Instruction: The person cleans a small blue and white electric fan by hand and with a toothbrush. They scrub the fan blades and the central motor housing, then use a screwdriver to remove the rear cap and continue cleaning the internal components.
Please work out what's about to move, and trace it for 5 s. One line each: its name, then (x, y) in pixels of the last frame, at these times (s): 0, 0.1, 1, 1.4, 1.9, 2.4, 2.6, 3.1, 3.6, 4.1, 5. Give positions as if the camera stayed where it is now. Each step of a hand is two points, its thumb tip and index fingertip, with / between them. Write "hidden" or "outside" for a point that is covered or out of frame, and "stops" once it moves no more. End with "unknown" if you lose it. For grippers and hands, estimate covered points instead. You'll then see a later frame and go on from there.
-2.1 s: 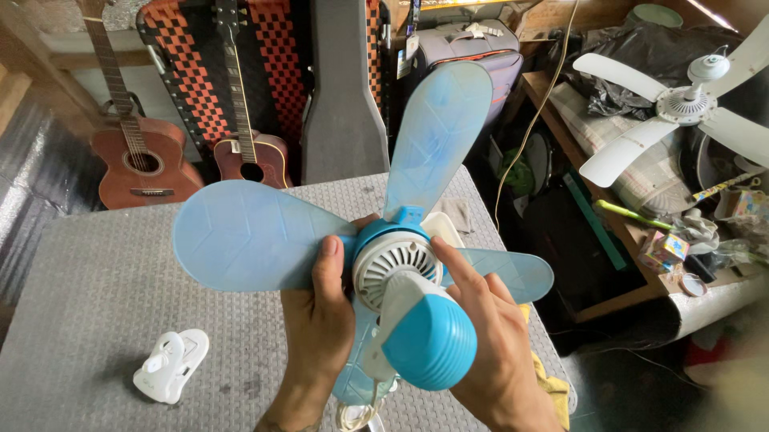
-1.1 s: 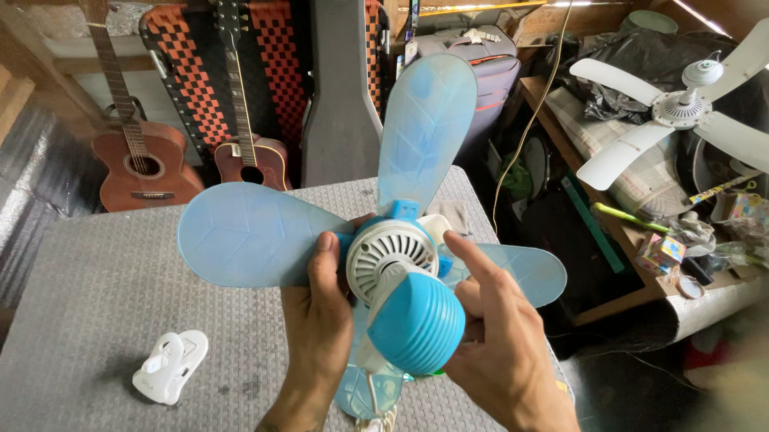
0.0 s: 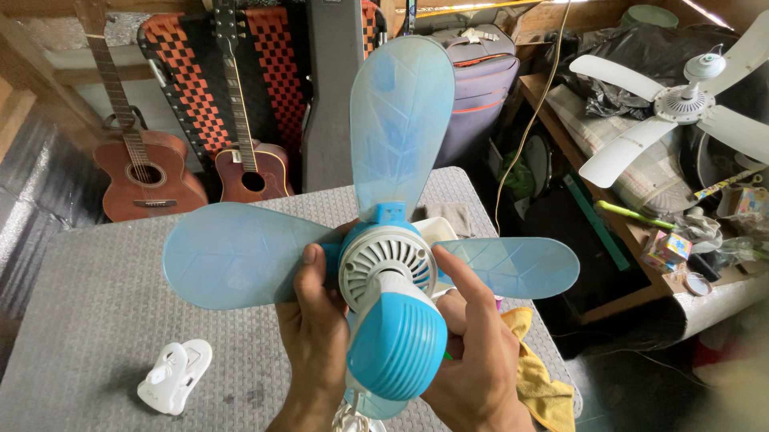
small blue and white electric fan: (387, 266) (386, 266) (394, 259) (393, 259) (388, 256) (379, 253) (378, 253) (381, 252) (377, 253) (357, 252) (376, 264)
left hand: (311, 248)/(356, 243) (309, 251)/(354, 246) (368, 277)/(367, 230) (368, 273)/(368, 230) (361, 273)/(361, 236) (354, 270)/(351, 242) (355, 270)/(354, 243) (368, 276)/(357, 240) (366, 273)/(360, 252) (346, 259)/(349, 247) (363, 280)/(364, 261)
right hand: (398, 318)/(452, 252) (396, 317)/(450, 250) (389, 326)/(454, 245) (385, 329)/(452, 245) (381, 326)/(445, 245) (376, 315)/(430, 237) (376, 316)/(430, 235) (380, 315)/(432, 230) (378, 312)/(425, 234) (397, 297)/(386, 286) (407, 284)/(388, 286)

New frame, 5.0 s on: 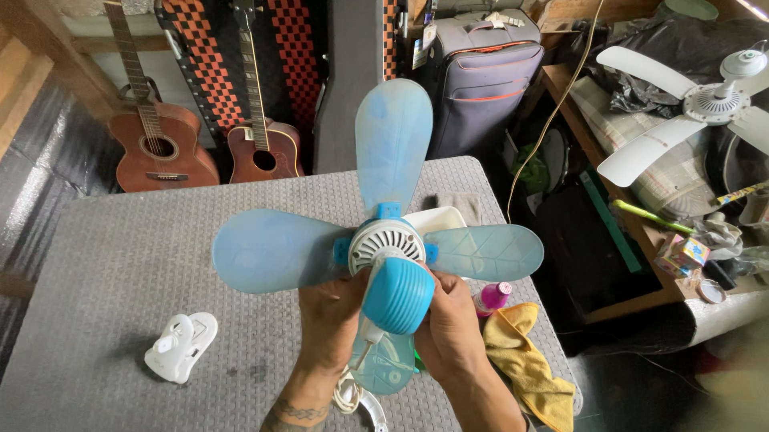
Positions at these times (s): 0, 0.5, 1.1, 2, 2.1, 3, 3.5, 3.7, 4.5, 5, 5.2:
small blue and white electric fan: (387, 252) (389, 253) (391, 252) (398, 243) (398, 244) (390, 278) (382, 287) (366, 287) (365, 290) (355, 296) (349, 296)
left hand: (373, 268)/(375, 248) (372, 269)/(368, 240) (373, 267)/(374, 240) (378, 252)/(383, 240) (378, 255)/(381, 242) (375, 298)/(381, 273) (365, 296)/(376, 277) (352, 295)/(362, 279) (349, 300)/(357, 282) (340, 305)/(344, 285) (333, 308)/(337, 287)
right hand: (418, 274)/(398, 274) (423, 274)/(407, 288) (422, 276)/(405, 286) (437, 263)/(438, 294) (437, 260)/(436, 293) (418, 285)/(415, 294) (418, 287)/(406, 292) (445, 270)/(423, 271) (471, 291)/(450, 270) (466, 265)/(449, 276) (457, 276)/(438, 281)

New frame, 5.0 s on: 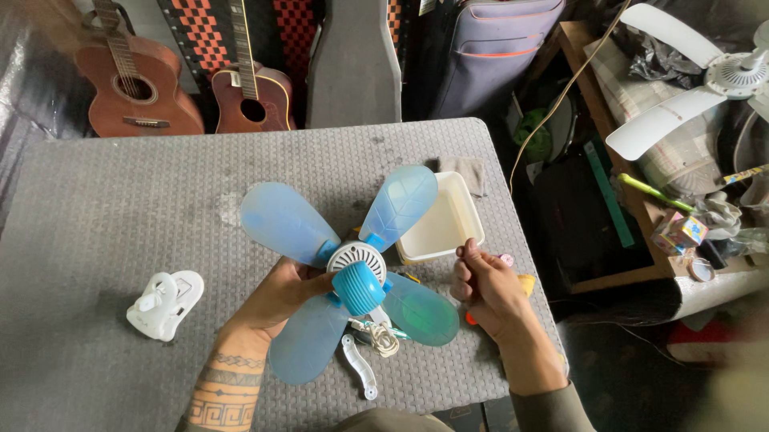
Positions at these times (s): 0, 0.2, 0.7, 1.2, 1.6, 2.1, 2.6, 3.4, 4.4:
small blue and white electric fan: (356, 266) (349, 267) (352, 264) (368, 266) (371, 268) (372, 268) (339, 252) (238, 244) (264, 236)
black and green screwdriver: (363, 337) (363, 337) (363, 337) (363, 337) (363, 337) (363, 337) (363, 337) (351, 321) (385, 217)
left hand: (340, 277)/(344, 254) (333, 278)/(335, 255) (341, 278)/(340, 252) (367, 283)/(362, 249) (370, 286)/(366, 254) (370, 288)/(368, 254) (325, 265)/(328, 236) (227, 258)/(229, 257) (258, 253)/(253, 237)
right hand: (473, 240)/(455, 250) (462, 250)/(441, 254) (425, 246)/(427, 240) (383, 263)/(383, 238) (387, 267)/(383, 239) (389, 267)/(386, 240) (422, 232)/(416, 216) (354, 334)/(358, 321) (410, 234)/(417, 219)

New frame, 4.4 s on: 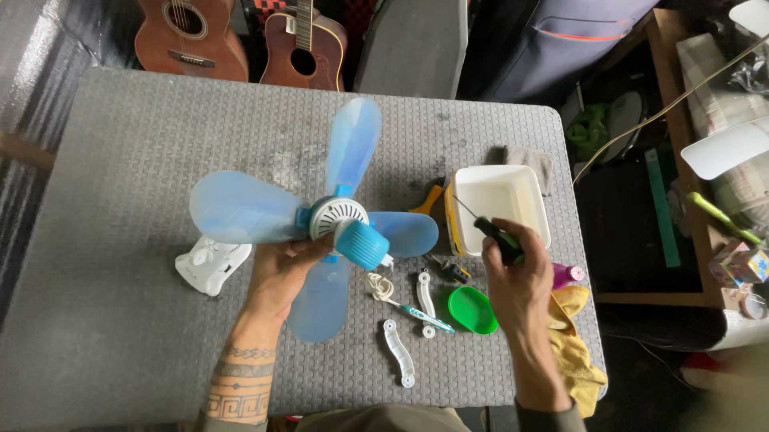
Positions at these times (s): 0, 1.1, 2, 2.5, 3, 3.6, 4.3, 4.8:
small blue and white electric fan: (339, 223) (383, 244) (391, 241) (397, 242) (403, 236) (414, 242) (420, 239) (420, 238)
black and green screwdriver: (490, 230) (458, 278) (444, 267) (445, 273) (444, 293) (466, 284) (482, 276) (493, 284)
left hand: (332, 242)/(326, 223) (376, 262)/(369, 230) (390, 265)/(383, 240) (392, 266)/(385, 240) (394, 264)/(389, 238) (407, 272)/(401, 235) (418, 267)/(411, 243) (425, 269)/(407, 248)
right hand: (491, 241)/(500, 225) (448, 303)/(448, 265) (431, 287)/(462, 261) (431, 296)/(469, 267) (424, 322)/(462, 280) (440, 314)/(489, 283) (493, 292)/(514, 280) (493, 314)/(518, 291)

